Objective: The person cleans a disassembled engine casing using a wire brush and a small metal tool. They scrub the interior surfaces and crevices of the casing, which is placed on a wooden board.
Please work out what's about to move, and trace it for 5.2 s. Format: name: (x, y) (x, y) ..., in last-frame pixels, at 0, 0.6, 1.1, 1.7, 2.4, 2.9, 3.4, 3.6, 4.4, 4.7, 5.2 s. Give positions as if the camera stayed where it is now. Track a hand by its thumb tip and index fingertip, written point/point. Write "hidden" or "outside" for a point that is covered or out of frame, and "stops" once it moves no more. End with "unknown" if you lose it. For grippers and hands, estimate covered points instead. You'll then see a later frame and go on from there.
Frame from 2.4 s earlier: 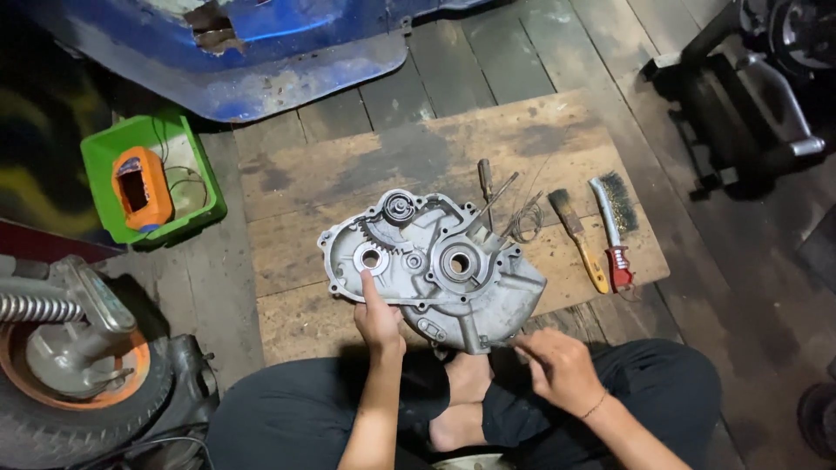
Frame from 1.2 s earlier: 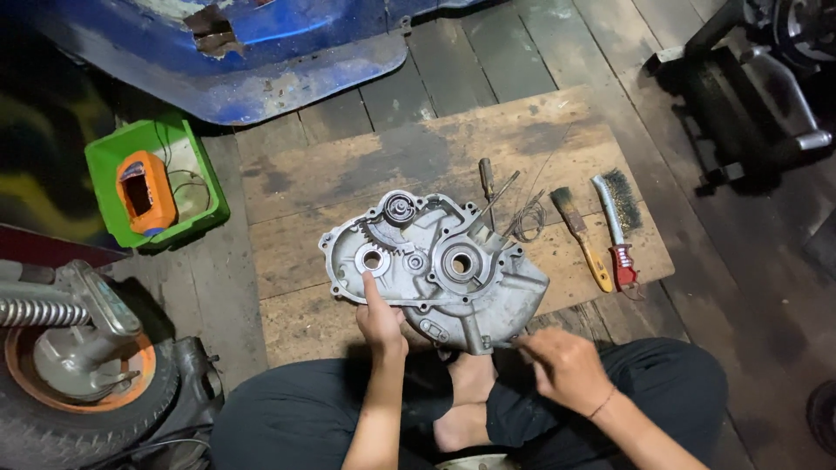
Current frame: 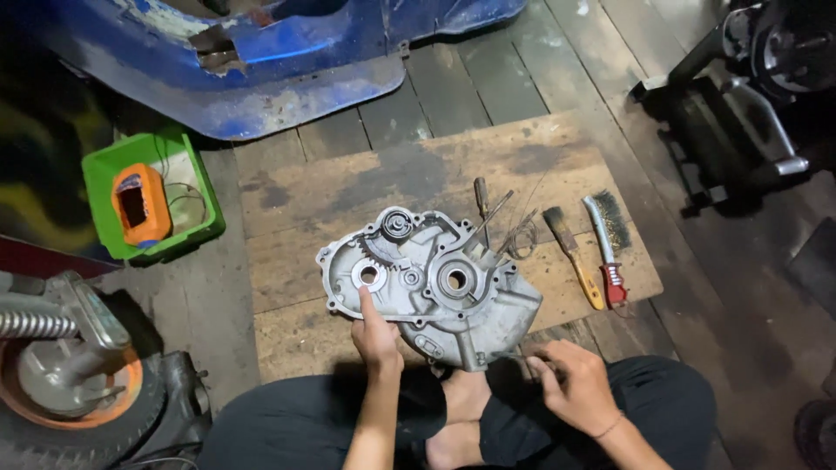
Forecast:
small metal tool: (524, 356) (531, 363) (518, 363) (532, 360) (507, 358) (508, 359) (517, 358) (504, 361) (492, 343) (489, 351) (494, 330)
left hand: (361, 289)/(369, 327) (364, 288)/(372, 322) (364, 289)/(379, 322) (363, 290)/(379, 327) (363, 289)/(385, 302) (363, 289)/(385, 309) (362, 289)/(368, 329) (362, 291)/(381, 306) (357, 288)/(364, 309) stops
right hand: (535, 359)/(529, 356) (549, 369)/(538, 362) (530, 365)/(538, 375) (544, 363)/(533, 359) (529, 364)/(514, 357) (536, 371)/(513, 359) (541, 363)/(528, 355) (520, 367)/(509, 361) (502, 341)/(497, 340) (506, 348)/(497, 353) (505, 333)/(498, 332)

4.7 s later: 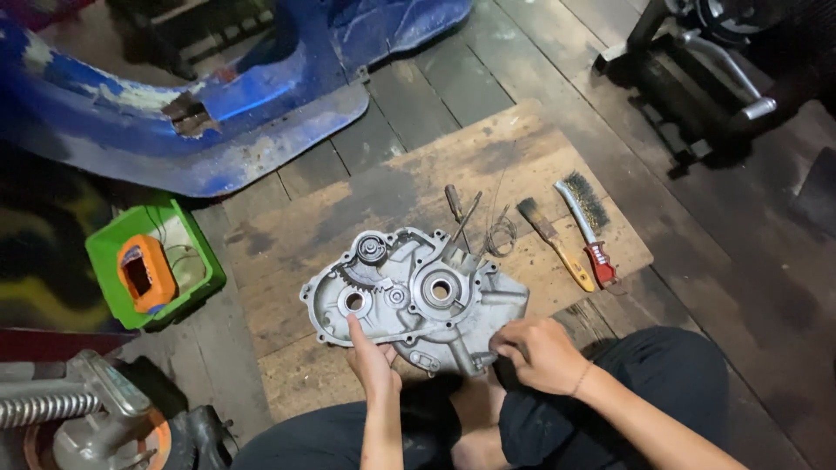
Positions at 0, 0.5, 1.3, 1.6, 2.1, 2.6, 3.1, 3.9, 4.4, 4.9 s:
small metal tool: (489, 354) (490, 331) (486, 336) (476, 329) (477, 332) (486, 334) (490, 331) (501, 333) (660, 235) (631, 227)
wooden work board: (428, 256) (428, 256) (428, 256) (428, 256) (428, 256) (428, 256) (428, 256) (428, 256) (445, 268) (447, 271)
left hand: (350, 318)/(365, 330) (347, 319)/(360, 331) (346, 317)/(361, 328) (348, 318)/(360, 332) (349, 315)/(365, 330) (348, 317)/(360, 335) (355, 319)/(371, 330) (362, 338)/(377, 325) (283, 351)/(246, 375) (280, 355)/(260, 381)
right hand: (504, 347)/(497, 354) (501, 333)/(495, 333) (500, 334)/(492, 334) (488, 337)/(484, 333) (486, 332)/(483, 335) (495, 340)/(507, 342) (498, 332)/(499, 333) (511, 333)/(506, 332) (661, 232)/(650, 249) (639, 231)/(632, 244)

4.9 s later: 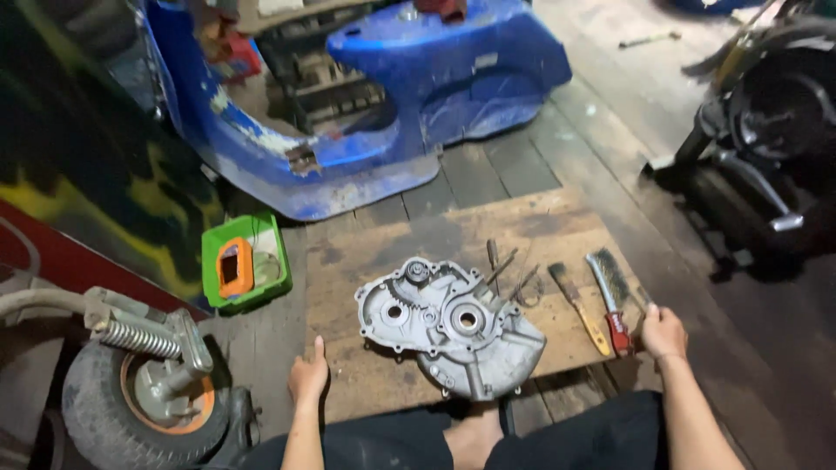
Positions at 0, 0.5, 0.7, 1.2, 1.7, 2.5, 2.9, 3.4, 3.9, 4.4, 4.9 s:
small metal tool: (647, 300) (654, 314) (666, 320) (659, 317) (655, 317) (575, 336) (620, 318) (667, 299) (645, 256) (647, 267) (650, 321)
wooden work board: (470, 307) (473, 311) (473, 312) (476, 312) (473, 312) (473, 310) (473, 310) (475, 310) (461, 286) (461, 275) (461, 283)
left hand: (320, 338)/(298, 360) (326, 350)/(297, 367) (325, 352)/(296, 367) (311, 342)/(295, 358) (318, 341)/(297, 356) (370, 346)/(378, 353) (345, 335)/(343, 352) (317, 313)/(301, 345) (304, 310)/(298, 343) (309, 284)/(298, 313) (347, 344)/(339, 348)
right hand: (652, 304)/(648, 317) (667, 313)/(658, 325) (676, 318)/(666, 328) (673, 314)/(666, 324) (667, 315)/(658, 329) (576, 342)/(573, 372) (634, 340)/(660, 358) (645, 294)/(656, 305) (621, 268)/(633, 280) (625, 272)/(634, 291) (631, 311)/(641, 347)

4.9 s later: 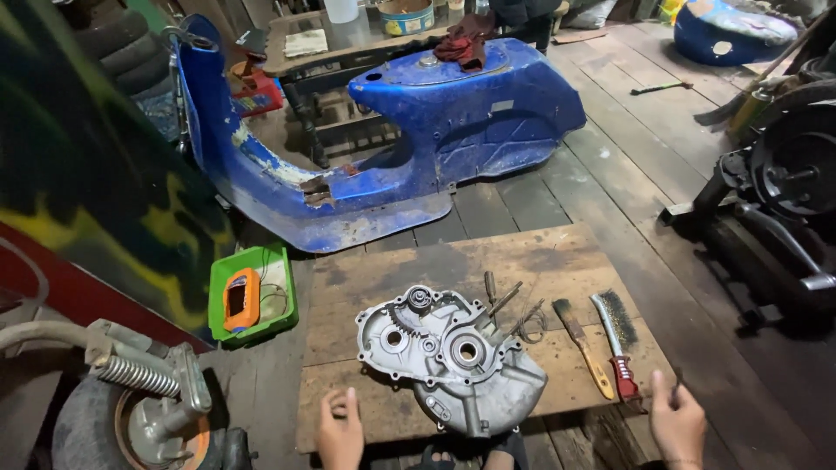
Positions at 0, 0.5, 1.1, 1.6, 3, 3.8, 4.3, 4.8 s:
small metal tool: (677, 388) (609, 415) (474, 410) (519, 429) (502, 408) (527, 393) (515, 410) (507, 411)
left hand: (351, 393)/(342, 396) (407, 407)/(404, 390) (466, 411)/(442, 374) (425, 410)/(416, 401) (445, 398)/(436, 400) stops
right hand: (656, 375)/(667, 416) (592, 434)/(553, 398) (475, 432)/(478, 415) (528, 439)/(516, 439) (512, 394)/(504, 407) (518, 383)/(516, 406) (529, 391)/(521, 404) (513, 396)/(504, 409)

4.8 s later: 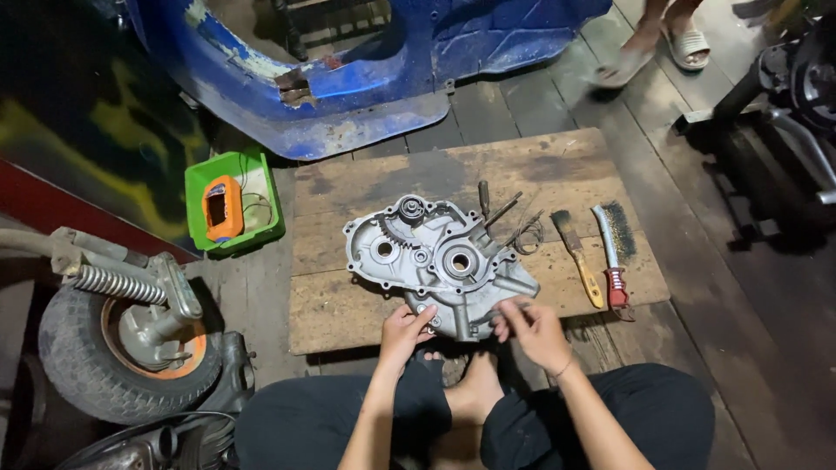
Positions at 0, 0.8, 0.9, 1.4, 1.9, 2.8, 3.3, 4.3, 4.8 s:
small metal tool: (496, 315) (498, 312) (506, 316) (503, 316) (496, 309) (502, 302) (506, 316) (507, 305) (515, 302)
left hand: (436, 306)/(426, 309) (436, 307)/(427, 309) (436, 306)/(427, 309) (436, 306)/(425, 310) (436, 306)/(425, 308) (436, 305)/(426, 308) (434, 307)/(424, 309) (420, 300)/(423, 304) (417, 295)/(429, 299)
right hand: (503, 301)/(493, 313) (514, 300)/(502, 309) (507, 308)/(499, 318) (508, 305)/(499, 314) (499, 299)/(491, 310) (505, 297)/(496, 297) (504, 306)/(493, 312) (527, 304)/(509, 301) (535, 302)/(517, 297)

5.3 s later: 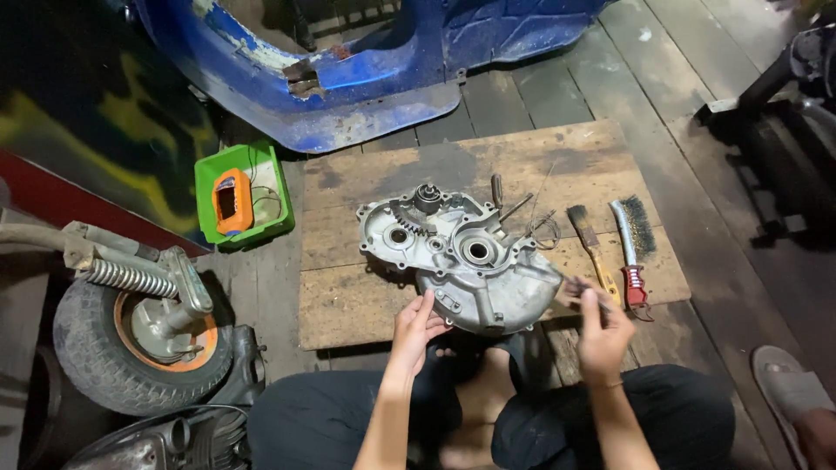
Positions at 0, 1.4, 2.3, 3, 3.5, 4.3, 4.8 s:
small metal tool: (585, 292) (565, 289) stops
yellow-handled paintbrush: (593, 252) (587, 245) (483, 315) (504, 332) (498, 324) stops
right hand: (587, 295)/(578, 281) (594, 281)/(604, 269) (487, 322)/(487, 312) (496, 332)/(493, 330) (494, 329)/(491, 319) (489, 329)/(487, 330) (488, 327)/(486, 324)

